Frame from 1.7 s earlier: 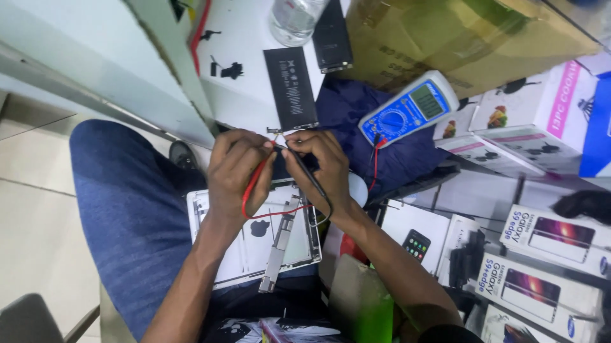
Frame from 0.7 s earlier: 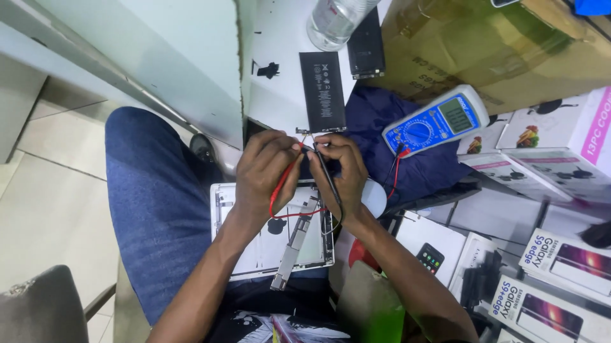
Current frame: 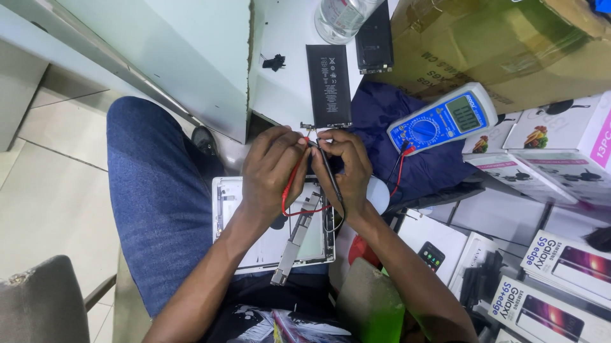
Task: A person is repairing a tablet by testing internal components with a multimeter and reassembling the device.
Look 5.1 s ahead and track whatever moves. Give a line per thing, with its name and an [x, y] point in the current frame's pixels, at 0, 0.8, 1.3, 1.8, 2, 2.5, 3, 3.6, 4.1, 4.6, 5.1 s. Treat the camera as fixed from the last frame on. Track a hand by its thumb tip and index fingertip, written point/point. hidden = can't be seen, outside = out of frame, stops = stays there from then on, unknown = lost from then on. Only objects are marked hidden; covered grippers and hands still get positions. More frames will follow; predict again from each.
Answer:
red multimeter probe: [294, 169] [293, 172] [296, 173] [296, 167] [296, 162] [327, 206] outside [463, 165] [468, 169] stops
black multimeter probe: [327, 167] [326, 171] [330, 173] [360, 159] [372, 158] [362, 251] outside hidden hidden hidden [441, 199]
silver iPad rear housing: [273, 224] [273, 224] [273, 224] [273, 224] [273, 224] [273, 224] [274, 230] [273, 222] [298, 240] [320, 223] [324, 226]
long shielded logic board: [295, 238] [295, 238] [295, 238] [295, 238] [295, 238] [295, 238] [295, 238] [295, 238] [295, 238] [358, 218] [353, 224]
left hand: [308, 146]/[308, 145] [305, 148]/[306, 147] [309, 149]/[307, 151] [309, 146]/[310, 146] [308, 149]/[306, 148] [323, 198]/[315, 191] [236, 215]/[227, 196] [235, 226]/[234, 216] [223, 279]/[224, 256] [248, 313]/[245, 251] [320, 336]/[330, 299]
right hand: [314, 147]/[320, 148] [313, 146]/[321, 150] [313, 149]/[321, 150] [349, 138]/[353, 141] [359, 131]/[366, 130] [314, 234]/[319, 195] outside/[605, 219] [445, 178]/[472, 148] [421, 297]/[422, 231] [351, 295]/[368, 305] [355, 308]/[358, 265]

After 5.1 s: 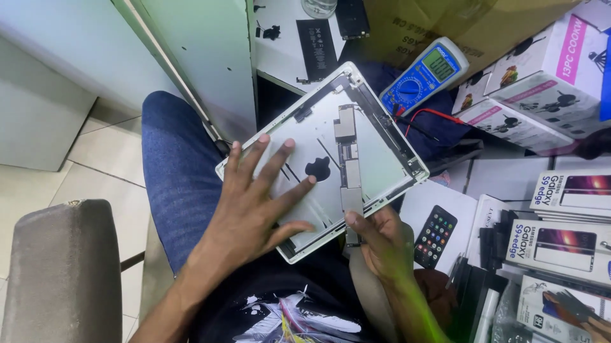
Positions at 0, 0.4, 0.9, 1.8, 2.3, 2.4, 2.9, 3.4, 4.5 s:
silver iPad rear housing: [321, 165] [318, 169] [314, 179] [314, 154] [307, 148] [309, 147] [309, 149] [312, 161] [289, 168]
long shielded logic board: [349, 171] [347, 174] [337, 160] [304, 170] [310, 171] [307, 173] [288, 173] [301, 201] [301, 201]
left hand: [316, 230]/[318, 176] [310, 205]/[298, 156] [268, 173]/[274, 156] [274, 181]/[269, 158] [273, 182]/[264, 159] [276, 185]/[266, 161] [275, 186]/[266, 159] [277, 189]/[270, 160] [275, 159]/[286, 148]
right hand: [350, 216]/[353, 192] [351, 217]/[360, 216] [369, 197]/[372, 166] [315, 235]/[336, 210] [339, 216]/[353, 192] [333, 220]/[348, 193] [309, 226]/[324, 193] [335, 183]/[358, 131] [340, 221]/[316, 187]

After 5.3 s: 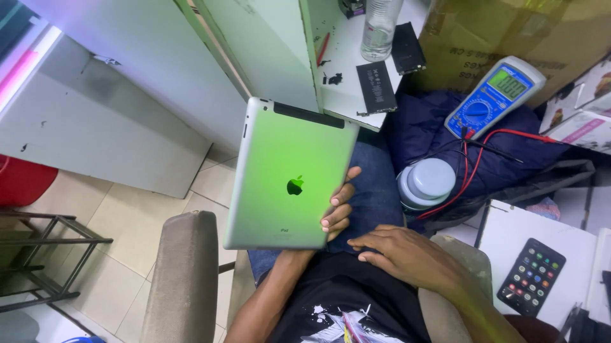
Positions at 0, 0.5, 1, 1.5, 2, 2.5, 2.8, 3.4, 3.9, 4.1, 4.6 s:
silver iPad rear housing: [293, 176] [307, 178] [372, 178] [376, 162] [380, 156] [382, 153] [381, 150] [392, 154] [395, 157] [397, 158] [391, 156]
long shielded logic board: [346, 194] [346, 194] [346, 194] [340, 165] [342, 147] [338, 131] [341, 112] [359, 112] [354, 121] [353, 122] [348, 121]
left hand: [314, 173]/[358, 172] [304, 173]/[341, 167] [329, 175]/[336, 161] [363, 189]/[350, 158] [361, 194]/[353, 164] [362, 197]/[356, 163] [363, 192]/[358, 160] [375, 182]/[375, 163] [359, 178]/[375, 171] [356, 182]/[375, 176] [356, 183]/[368, 171]
right hand: [360, 256]/[348, 245] [365, 232]/[352, 212] [420, 190]/[419, 169] [375, 202]/[378, 184] [367, 186]/[377, 179] [376, 175]/[377, 165] [375, 165]/[372, 155] [382, 164]/[381, 156] [378, 173]/[378, 170] [378, 175]/[379, 171] [373, 177]/[384, 163]

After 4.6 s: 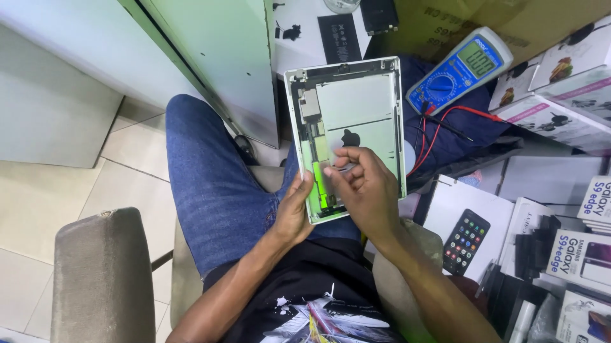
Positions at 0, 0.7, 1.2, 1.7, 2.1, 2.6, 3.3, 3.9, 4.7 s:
silver iPad rear housing: [347, 140] [345, 143] [336, 158] [335, 164] [338, 164] [342, 165] [345, 164] [343, 168] [341, 170]
long shielded logic board: [317, 149] [322, 153] [322, 161] [316, 167] [312, 173] [315, 173] [325, 170] [314, 175] [314, 174]
left hand: [308, 173]/[320, 155] [315, 179]/[310, 146] [307, 171]/[302, 144] [300, 155]/[304, 141] [302, 156]/[304, 148] [300, 157]/[309, 148] [308, 162]/[314, 151] [299, 160]/[312, 153] [296, 159]/[310, 156]
right hand: [329, 170]/[341, 153] [324, 183]/[335, 147] [328, 184]/[328, 140] [323, 184]/[321, 149] [321, 185]/[321, 152] [304, 196]/[327, 152] [318, 182]/[330, 140] [315, 183]/[323, 142] [326, 167]/[322, 136]

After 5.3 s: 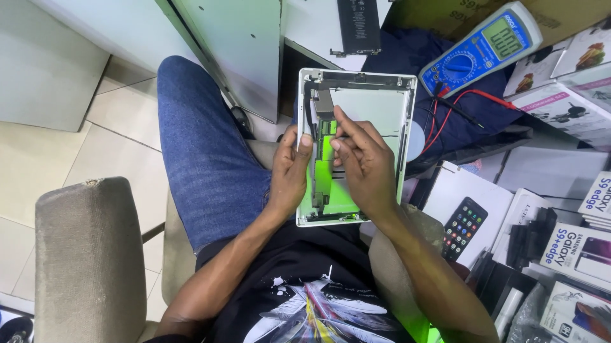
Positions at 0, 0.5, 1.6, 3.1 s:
silver iPad rear housing: [353, 147] [355, 147] [352, 149] [334, 117]
long shielded logic board: [323, 150] [322, 150] [320, 150] [306, 134]
left hand: [308, 130]/[322, 127] [303, 129]/[321, 127] [323, 133]/[324, 124] [298, 123]/[298, 114]
right hand: [338, 143]/[340, 107] [335, 148]/[337, 113] [334, 146]/[337, 113] [319, 175]/[326, 163]

